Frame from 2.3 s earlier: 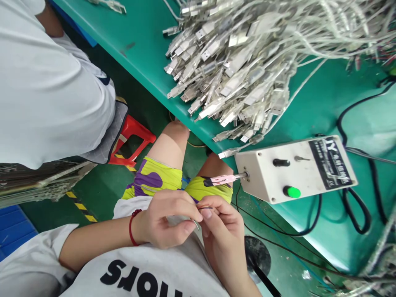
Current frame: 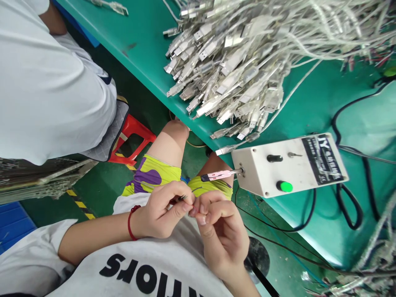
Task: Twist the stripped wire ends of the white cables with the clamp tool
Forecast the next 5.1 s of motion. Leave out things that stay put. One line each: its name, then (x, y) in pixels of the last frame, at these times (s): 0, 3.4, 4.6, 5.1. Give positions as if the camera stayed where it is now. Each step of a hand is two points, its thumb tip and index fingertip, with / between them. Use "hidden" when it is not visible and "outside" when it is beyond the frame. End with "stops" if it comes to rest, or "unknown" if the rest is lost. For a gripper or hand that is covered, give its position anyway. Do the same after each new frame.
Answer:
white USB cable: (189, 202) hidden (186, 197) (182, 190)
right hand: (201, 212)/(205, 225) (237, 262)/(231, 258) (209, 208)/(214, 201) (226, 184)/(210, 189)

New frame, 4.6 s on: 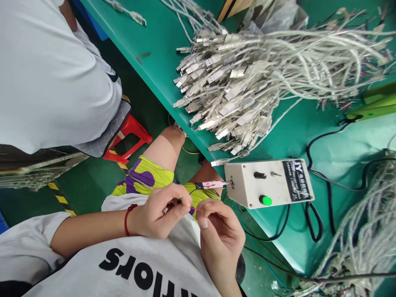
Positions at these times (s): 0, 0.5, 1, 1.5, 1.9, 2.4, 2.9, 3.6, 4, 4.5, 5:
white USB cable: (183, 202) (178, 195) (180, 189) (181, 185) (182, 188) (175, 189) (181, 211) (182, 200) (181, 192) (181, 187) (185, 187)
left hand: (188, 209)/(187, 209) (187, 198)/(186, 197) (189, 193)/(186, 192) (191, 188)/(187, 188) (192, 190)/(188, 190) (185, 192)/(181, 189) (183, 213)/(188, 214) (187, 199)/(184, 205) (185, 196)/(183, 196) (188, 189)/(184, 188) (193, 190)/(188, 189)
right hand: (201, 214)/(207, 208) (219, 193)/(203, 197) (219, 184)/(209, 179) (219, 184)/(211, 178) (220, 187)/(208, 175) (198, 203)/(191, 196) (191, 203)/(188, 205) (185, 201)/(186, 200) (189, 195)/(186, 196) (224, 183)/(207, 174) (222, 180)/(209, 181)

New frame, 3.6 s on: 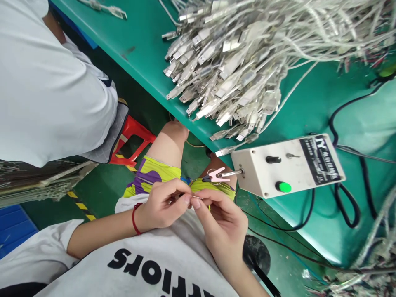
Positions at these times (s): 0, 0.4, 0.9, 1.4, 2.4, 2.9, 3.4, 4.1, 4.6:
white USB cable: (187, 196) (186, 188) (186, 183) (190, 183) (188, 203) (189, 197) (188, 189) (187, 178) (188, 180)
left hand: (192, 195)/(191, 202) (191, 192)/(189, 192) (194, 184)/(190, 184) (199, 184)/(194, 184) (194, 204)/(191, 204) (190, 200)/(196, 204) (192, 191)/(194, 191) (194, 179)/(194, 180) (195, 180)/(194, 182)
right hand: (191, 197)/(192, 196) (195, 191)/(192, 192) (232, 173)/(213, 166) (230, 171)/(216, 173) (199, 201)/(198, 198) (198, 192)/(196, 194) (204, 188)/(200, 197) (228, 174)/(217, 167) (227, 174)/(215, 170)

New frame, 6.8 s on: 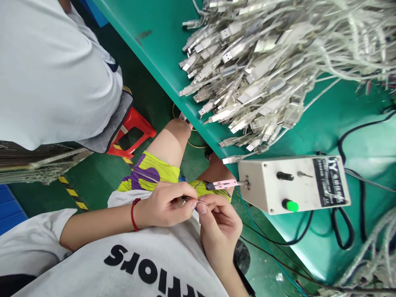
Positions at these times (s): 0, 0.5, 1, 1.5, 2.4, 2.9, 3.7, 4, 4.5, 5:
white USB cable: (193, 200) (189, 190) (192, 187) (192, 188) (192, 208) (193, 213) (194, 184) (197, 185) (197, 186) (191, 203)
left hand: (194, 200)/(194, 203) (195, 192)/(192, 192) (199, 189)/(195, 188) (201, 191)/(197, 190) (196, 209)/(196, 211) (191, 210)/(194, 214) (197, 185)/(198, 190) (200, 186)/(200, 190) (199, 188)/(200, 191) (193, 210)/(193, 215)
right hand: (198, 202)/(200, 201) (223, 190)/(204, 201) (234, 180)/(220, 175) (230, 189)/(213, 175) (202, 204)/(198, 206) (202, 201)/(199, 203) (239, 179)/(223, 181) (240, 179)/(222, 181) (246, 196)/(215, 196) (204, 213)/(200, 210)

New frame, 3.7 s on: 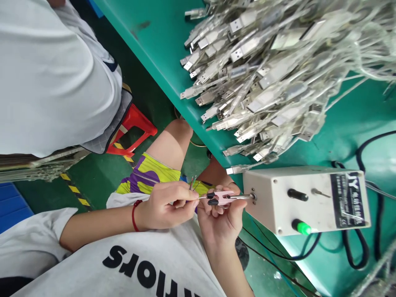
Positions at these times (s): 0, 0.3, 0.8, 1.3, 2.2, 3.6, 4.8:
white USB cable: (193, 196) (197, 197) (197, 198) (190, 219) (207, 290) (198, 196) (204, 244)
left hand: (197, 197)/(197, 204) (200, 198)/(200, 204) (199, 200)/(200, 205) (191, 228)/(191, 236) (203, 292)/outside (202, 200)/(200, 203) (202, 249)/(210, 267)
right hand: (244, 196)/(225, 193) (245, 196)/(224, 193) (250, 211)/(216, 207) (203, 230)/(199, 224) outside (245, 197)/(225, 191) (215, 258)/(209, 251)

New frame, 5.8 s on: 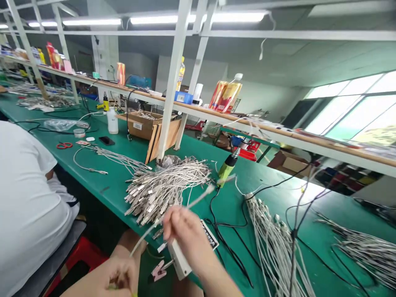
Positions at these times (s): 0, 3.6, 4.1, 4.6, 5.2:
left hand: (132, 278)/(127, 279) (125, 266)/(133, 254) outside/(141, 287) outside outside

